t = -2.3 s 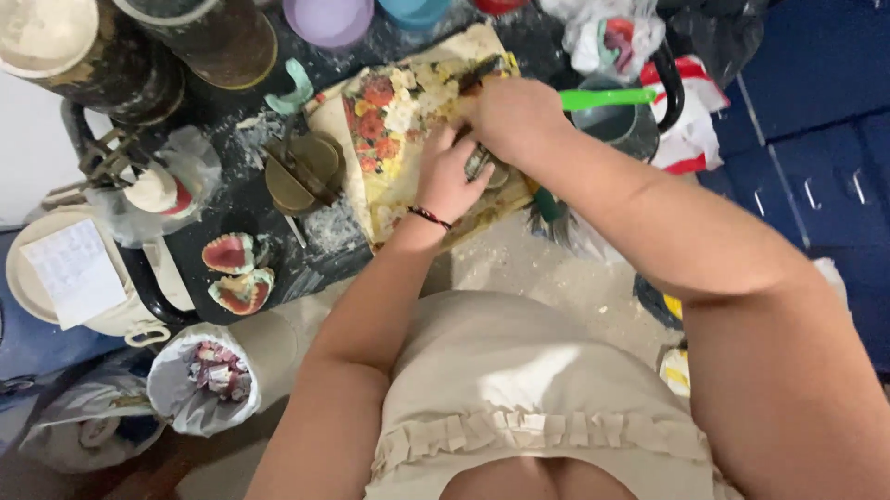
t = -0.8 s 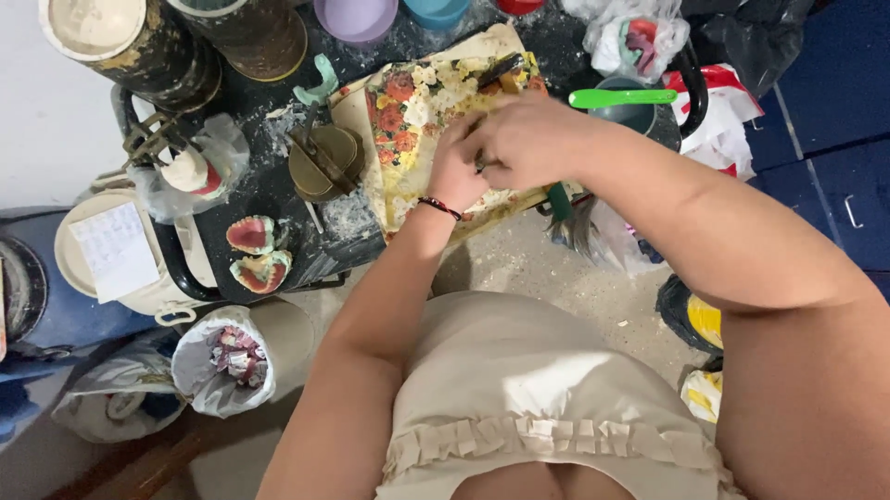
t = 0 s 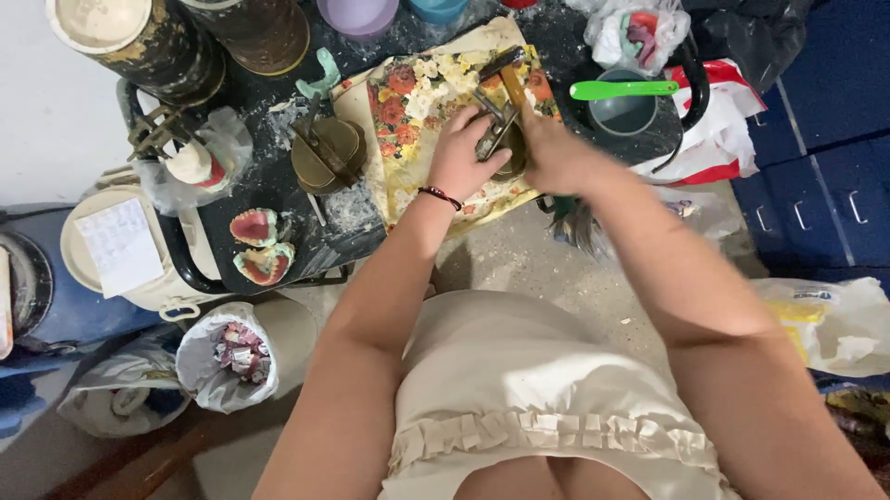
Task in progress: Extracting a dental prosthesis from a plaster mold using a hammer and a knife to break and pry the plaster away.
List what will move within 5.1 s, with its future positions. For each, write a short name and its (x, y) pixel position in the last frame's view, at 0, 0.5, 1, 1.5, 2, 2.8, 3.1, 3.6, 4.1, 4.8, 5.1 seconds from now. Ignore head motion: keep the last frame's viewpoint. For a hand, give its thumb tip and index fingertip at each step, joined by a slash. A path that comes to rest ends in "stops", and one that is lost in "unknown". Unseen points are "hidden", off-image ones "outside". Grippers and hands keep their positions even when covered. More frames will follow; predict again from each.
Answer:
wooden-handled hammer: (515, 89) (515, 89) (515, 89) (526, 98) (558, 116) (628, 135) (586, 154) (586, 164) (619, 155) (564, 151) (557, 146)
metal flask clamp: (496, 128) (426, 86) (403, 82) (402, 97) stops
brass flask base: (506, 150) (507, 167) (524, 198) (490, 177) (496, 144) (508, 136) (510, 135) (513, 144) (513, 146) (444, 125) (467, 103)
thick yellow plaster block: hidden hidden hidden hidden hidden hidden hidden hidden hidden (470, 120) (484, 97)
left hand: (507, 149)/(491, 117) (443, 106)/(433, 88) (416, 106)/(385, 66) (495, 171)/(482, 144) (513, 175)/(490, 107) (531, 168)/(505, 94) (531, 179)/(507, 103) (530, 182)/(508, 103) (531, 180)/(510, 104) (441, 85)/(466, 108) (468, 70)/(456, 62)
right hand: (523, 178)/(524, 91) (492, 197)/(530, 133) (555, 198)/(541, 189) (530, 170)/(533, 121) (558, 174)/(563, 153) (616, 194)/(602, 198) (611, 200)/(601, 213) (613, 211)/(600, 218) (621, 209)/(605, 223) (580, 194)/(579, 217) (568, 186)/(561, 188)

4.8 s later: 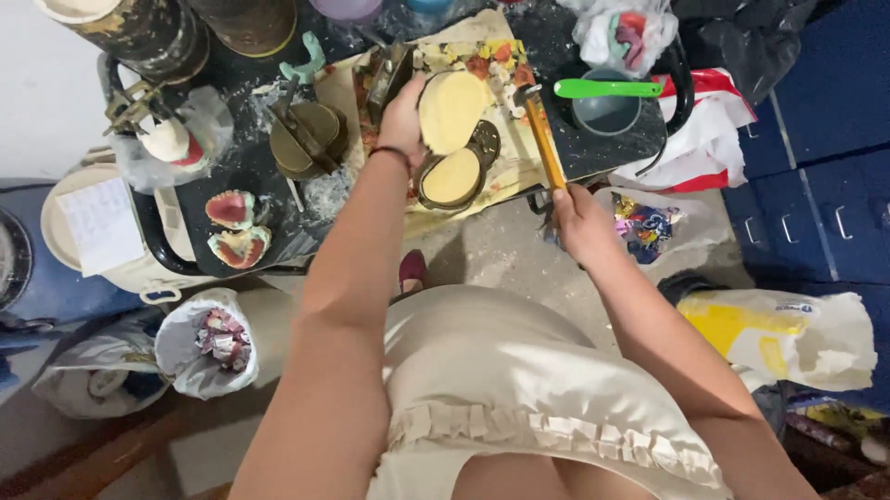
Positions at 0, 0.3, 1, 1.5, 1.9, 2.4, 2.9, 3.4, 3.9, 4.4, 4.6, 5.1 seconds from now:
wooden-handled hammer: (547, 146) (541, 142) (524, 118) (521, 125) (521, 125) (521, 125) (521, 125) (521, 103) (533, 139) (534, 160) (641, 131) (564, 148)
brass flask base: (428, 114) (454, 95) (464, 100) (464, 100) (464, 100) (464, 100) (464, 100) (464, 100) (470, 78) (480, 100) (481, 106) (481, 113)
brass flask ring: (449, 182) (449, 182) (451, 174) (619, 265) (735, 330) (731, 274) (551, 226) (362, 176) (371, 175) (381, 175) stops
thick yellow plaster block: (453, 110) (471, 89) (445, 83) (445, 83) (445, 83) (445, 83) (445, 83) (445, 83) (464, 77) hidden hidden hidden
thin yellow plaster disc: (451, 178) (451, 178) (448, 178) (571, 210) (637, 228) (626, 211) stops
left hand: (422, 71)/(450, 97) (453, 59)/(444, 51) (436, 161)/(459, 134) (628, 238)/(622, 230) (721, 207)/(695, 215) (741, 310)/(745, 221) (535, 238)/(539, 140) (449, 183)/(446, 122) (474, 103)/(462, 43) (452, 62)/(477, 69) (445, 64)/(480, 70) (444, 70)/(482, 75)
right hand: (560, 189)/(559, 213) (549, 181)/(543, 184) (532, 174)/(541, 137) (638, 271)/(655, 249) (776, 342)/(770, 314) (759, 273)/(754, 259) (684, 227)/(698, 205) (533, 181)/(548, 138) (540, 195)/(541, 194) (573, 206)/(557, 233) (605, 194)/(569, 235) (583, 205)/(567, 247)

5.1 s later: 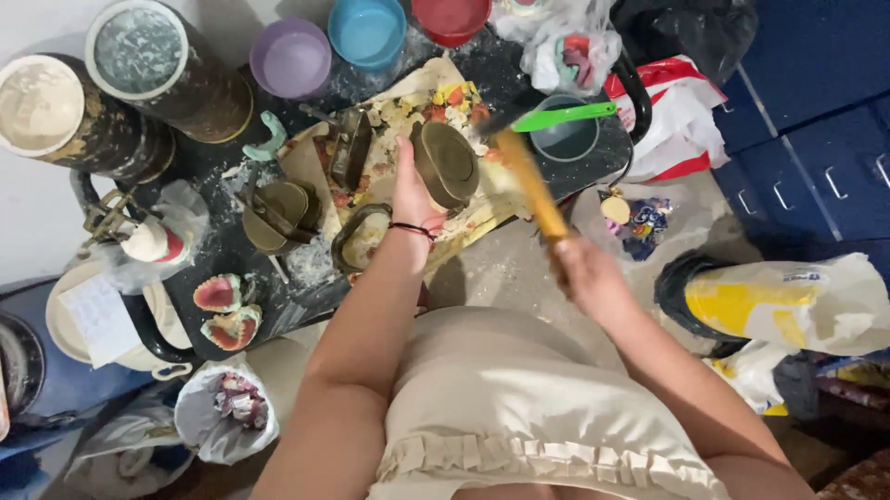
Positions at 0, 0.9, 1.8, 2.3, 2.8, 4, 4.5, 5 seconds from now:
wooden-handled hammer: (531, 183) (556, 165) (517, 178) (498, 133) stops
brass flask base: (445, 164) (436, 158) (460, 149) (460, 149) (463, 144) (728, 196) (491, 284) (346, 295)
brass flask ring: (363, 239) (363, 239) (363, 239) (363, 239) (363, 239) (363, 239) (363, 239) (371, 218)
thick yellow plaster block: hidden hidden (419, 137) (415, 98) (405, 114) stops
left hand: (400, 135)/(439, 128) (391, 142)/(432, 126) (424, 96)/(410, 95) (449, 114)/(420, 79) (479, 173)/(449, 113) (587, 279)/(597, 253) (492, 326)/(474, 257) (360, 325)/(310, 277)
right hand: (561, 236)/(554, 278) (547, 246)/(542, 269) (542, 225)/(534, 241) (518, 196)/(523, 151) (517, 205)/(514, 177) (725, 198)/(749, 189) (483, 263)/(476, 250) (389, 230)/(385, 224)

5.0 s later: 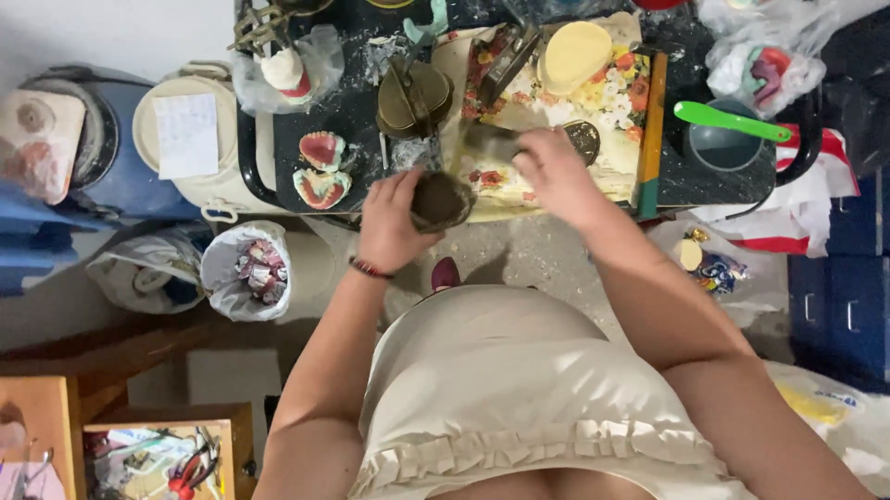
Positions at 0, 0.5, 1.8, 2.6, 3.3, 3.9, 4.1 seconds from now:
brass flask base: (439, 201) (505, 166) (506, 168) (481, 162) (481, 162) (493, 168) (495, 167)
brass flask ring: (494, 142) (540, 148) (510, 165) (482, 158) (482, 158) hidden hidden
brass flask lid: (578, 143) (578, 143) (587, 153) (607, 137) (593, 140) (495, 158) (496, 158)
left hand: (441, 236)/(424, 166) (513, 204)/(518, 102) (524, 193)/(527, 122) (634, 176)/(603, 118) (611, 177)/(589, 103) (479, 189)/(505, 125) (488, 189)/(507, 125)
right hand: (515, 157)/(512, 150) (542, 125)/(544, 115) (599, 160)/(604, 148) (636, 127)/(624, 101) (618, 158)/(618, 110) (600, 175)/(599, 144) (594, 177)/(593, 151)

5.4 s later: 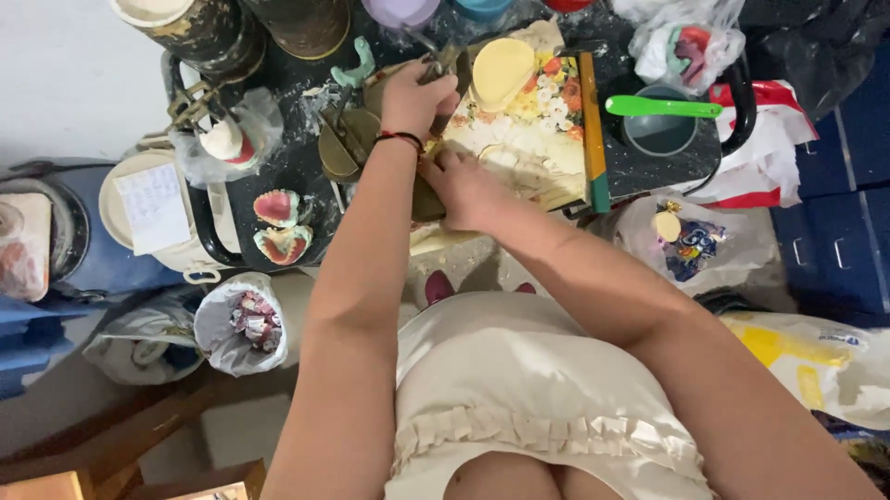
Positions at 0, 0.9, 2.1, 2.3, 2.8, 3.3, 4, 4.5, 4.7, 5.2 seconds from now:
metal flask clamp: (445, 81) (433, 200) (441, 225) (435, 222) (432, 232) (439, 221) (444, 223) (442, 233) (424, 260) (432, 299)
brass flask base: (426, 200) (447, 207) (463, 222) (452, 222) (452, 224) (452, 225) (469, 219) (458, 236) (436, 261) (436, 300)
left hand: (450, 79)/(446, 88) (462, 223)/(417, 175) (458, 253)/(450, 182) (464, 254)/(448, 182) (468, 250)/(447, 179) (464, 253)/(447, 178) (464, 251)/(443, 177) (466, 263)/(439, 196) (443, 283)/(391, 242) (398, 382)/(370, 366)
right hand: (451, 217)/(418, 159) (456, 240)/(436, 156) (405, 220)/(418, 198) (421, 259)/(468, 250) (393, 248)/(412, 231) (421, 231)/(444, 214) (440, 196)/(429, 208) (437, 235)/(461, 209) (408, 265)/(428, 240) (425, 291)/(438, 280)

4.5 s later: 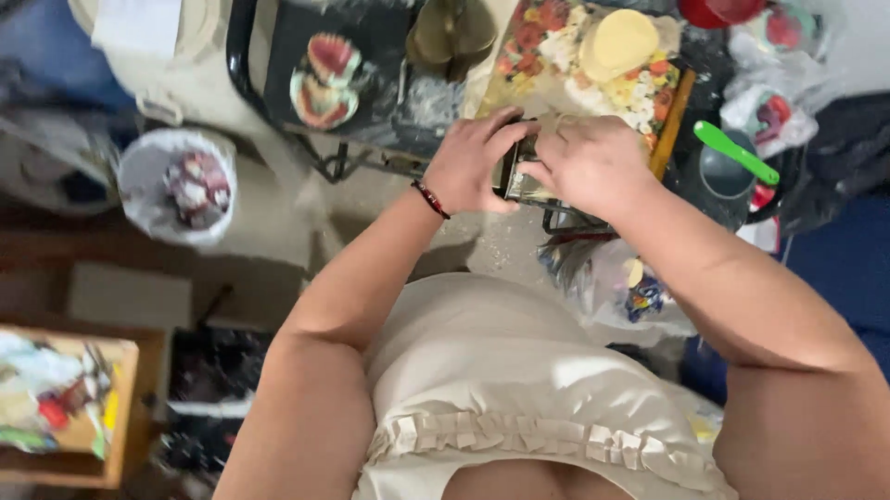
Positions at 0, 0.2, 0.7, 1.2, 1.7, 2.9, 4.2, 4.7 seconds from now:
metal flask clamp: (513, 167) (481, 187) (423, 242) (436, 193) (454, 163) hidden hidden hidden
brass flask base: (524, 178) (489, 196) (424, 246) (437, 196) (451, 167) hidden hidden hidden
left hand: (520, 207)/(534, 126) (488, 218)/(469, 147) (374, 303)/(350, 276) (370, 316)/(353, 291) (370, 316)/(354, 296) (460, 254)/(459, 222) (607, 128)/(611, 105) (651, 75)/(670, 6)
right hand: (517, 164)/(552, 149) (471, 181)/(504, 165) (426, 229)/(439, 224) (450, 195)/(461, 192) (468, 149)/(479, 147) (562, 151)/(570, 118) (747, 304)/(760, 297) (648, 191)/(673, 162)

